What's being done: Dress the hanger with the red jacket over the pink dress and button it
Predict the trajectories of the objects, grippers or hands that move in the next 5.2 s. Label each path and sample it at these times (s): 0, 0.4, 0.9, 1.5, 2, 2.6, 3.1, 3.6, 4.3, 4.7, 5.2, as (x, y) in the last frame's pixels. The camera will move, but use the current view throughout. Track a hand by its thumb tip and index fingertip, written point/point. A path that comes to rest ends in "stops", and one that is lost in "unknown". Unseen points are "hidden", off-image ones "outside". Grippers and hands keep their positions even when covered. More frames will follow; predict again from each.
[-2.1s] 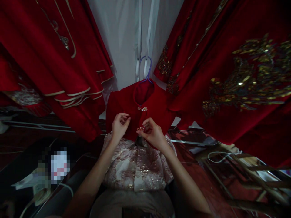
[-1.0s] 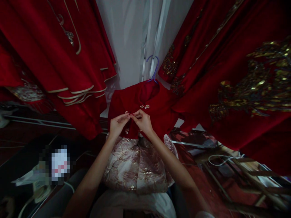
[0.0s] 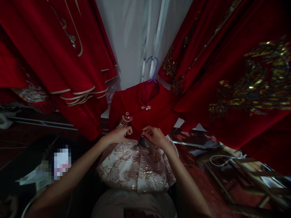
left hand: (131, 140)/(131, 135) (129, 136)/(130, 134) (129, 134)/(130, 134) (128, 133)/(128, 133) (130, 131)/(130, 131) (129, 132)/(130, 131) (130, 134)/(129, 132) (131, 133)/(129, 132) (131, 122)/(131, 123) (131, 115)/(133, 115) (132, 116)/(133, 115)
right hand: (143, 132)/(142, 130) (141, 135)/(144, 133) (135, 135)/(139, 135) (132, 134)/(135, 133) (132, 129)/(132, 128) (132, 131)/(131, 129) (132, 132)/(132, 130) (133, 133)/(133, 130) (138, 139)/(136, 137) stops

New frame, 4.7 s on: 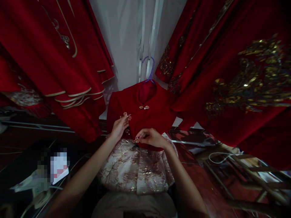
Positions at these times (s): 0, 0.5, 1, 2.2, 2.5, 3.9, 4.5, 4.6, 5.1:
red jacket with flower clasps: (142, 113) (142, 112) (144, 113) (148, 113) (148, 113) (148, 103) (144, 112) stops
pink brocade dress: (137, 163) (137, 163) (137, 163) (137, 163) (137, 163) (142, 149) (142, 150) stops
left hand: (129, 115)/(131, 116) (130, 117)/(131, 116) (142, 109)/(144, 109) (144, 109)/(146, 107) (147, 110)/(147, 109) (126, 95)/(123, 98) (127, 98)/(124, 101) (125, 97)/(125, 100) (115, 112)/(115, 115)
right hand: (138, 140)/(136, 139) (138, 140)/(136, 139) (137, 143)/(135, 141) (143, 144)/(141, 141) (143, 144)/(141, 142) (170, 96)/(174, 100) (181, 99)/(178, 99) (181, 98)/(179, 98) (181, 115)/(180, 115)

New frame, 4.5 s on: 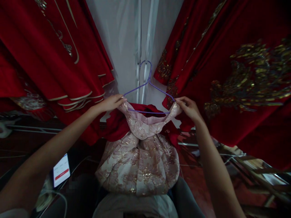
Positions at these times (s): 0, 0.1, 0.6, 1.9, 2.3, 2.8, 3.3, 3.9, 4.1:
left hand: (125, 100)/(123, 104) (124, 100)/(124, 103) (114, 114)/(115, 117) (143, 121)/(142, 121) (142, 121)/(141, 121) (146, 120)/(146, 120) (119, 101)/(121, 103) (108, 102)/(109, 107) (118, 96)/(118, 101)
right hand: (177, 100)/(175, 100) (178, 99)/(176, 99) (178, 116)/(178, 116) (189, 112)/(187, 112) (193, 112)/(191, 113) (172, 97)/(171, 98) (169, 96)/(170, 98) stops

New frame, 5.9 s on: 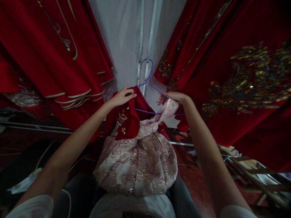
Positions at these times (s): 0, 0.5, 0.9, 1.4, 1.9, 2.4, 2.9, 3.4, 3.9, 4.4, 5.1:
red jacket with flower clasps: (130, 112) (128, 112) (130, 110) (133, 108) (138, 111) (134, 116) (135, 115) (137, 115) (138, 116) stops
pink brocade dress: (139, 155) (137, 162) stops
left hand: (136, 95)/(131, 98) (134, 96)/(131, 98) (133, 96)/(130, 99) (133, 96)/(130, 98) (135, 100)/(133, 99) (132, 105)/(131, 101) (140, 108)/(140, 109) (138, 113)/(140, 108) (141, 115)/(141, 111) (141, 113)/(141, 110) (141, 115)/(142, 114)
right hand: (157, 93)/(160, 102) (149, 96)/(151, 97) (149, 101)/(153, 100) (174, 92)/(174, 88) (168, 108)/(174, 109) (142, 108)/(146, 109) (141, 112)/(145, 112) stops

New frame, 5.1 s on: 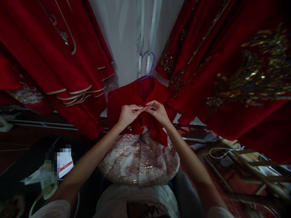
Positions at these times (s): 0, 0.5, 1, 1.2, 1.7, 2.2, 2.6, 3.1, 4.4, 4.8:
left hand: (143, 110)/(144, 109) (144, 113)/(146, 109) (142, 123)/(142, 113) (143, 131)/(144, 119) (141, 123)/(137, 113) (132, 119)/(128, 115) (131, 116)/(131, 114) (132, 115)/(131, 111) (131, 116)/(131, 112) (130, 115)/(130, 112)
right hand: (144, 109)/(147, 106) (144, 116)/(151, 106) (151, 121)/(154, 115) (154, 120)/(155, 117) (153, 127)/(156, 119) (149, 126)/(156, 118) (147, 124)/(149, 122) (134, 112)/(138, 113) (133, 113)/(136, 112) (133, 112)/(135, 111)

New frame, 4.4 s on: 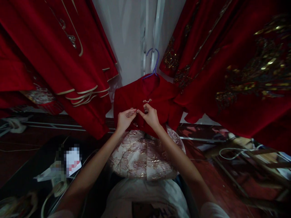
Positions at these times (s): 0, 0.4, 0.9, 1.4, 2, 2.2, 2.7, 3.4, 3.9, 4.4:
left hand: (137, 114)/(136, 110) (135, 113)/(136, 111) (134, 114)/(133, 112) (141, 131)/(143, 128) (137, 128)/(138, 125) (137, 129)/(138, 125) (136, 125)/(137, 125) (140, 127)/(138, 129) stops
right hand: (139, 110)/(142, 110) (138, 110)/(141, 109) (147, 128)/(147, 121) (147, 133)/(146, 129) (143, 134)/(148, 130) (143, 132)/(146, 130) (143, 128)/(146, 128) stops

